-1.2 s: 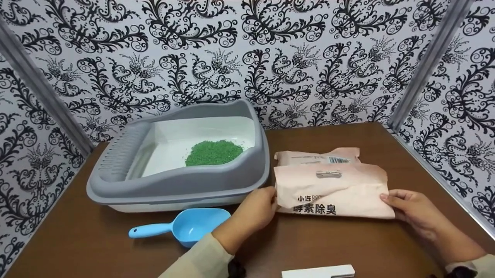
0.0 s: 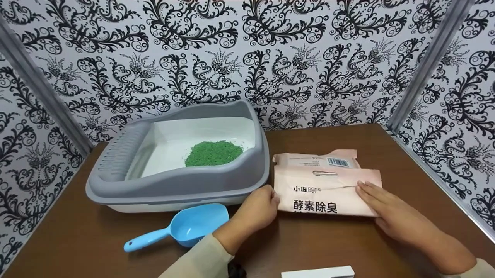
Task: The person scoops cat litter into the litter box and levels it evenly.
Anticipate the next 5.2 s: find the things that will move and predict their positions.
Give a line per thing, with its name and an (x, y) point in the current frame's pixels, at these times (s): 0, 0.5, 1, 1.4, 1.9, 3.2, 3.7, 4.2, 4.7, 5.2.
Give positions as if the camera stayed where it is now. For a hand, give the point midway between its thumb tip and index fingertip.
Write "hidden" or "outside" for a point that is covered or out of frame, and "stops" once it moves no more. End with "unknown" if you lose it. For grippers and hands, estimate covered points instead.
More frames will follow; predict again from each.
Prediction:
white sealing clip: (318, 273) (318, 273) (318, 273) (318, 273) (318, 273) hidden (306, 268) (312, 265) (318, 244) (327, 217)
left hand: (277, 202) (282, 201) (308, 202) (296, 193) (292, 195) stops
right hand: (366, 205) (369, 202) (372, 198) (373, 198) (373, 204) (316, 277) outside (314, 270) (321, 249) (337, 226)

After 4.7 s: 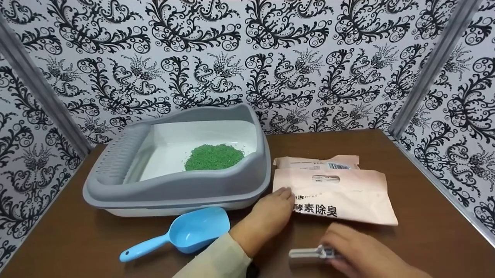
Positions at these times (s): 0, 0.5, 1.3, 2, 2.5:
white sealing clip: (321, 253) (331, 225) (329, 215) (331, 221) (333, 229)
left hand: (292, 202) (291, 203) (291, 203) (287, 208) (284, 214)
right hand: (324, 257) (340, 234) (339, 223) (334, 228) (331, 235)

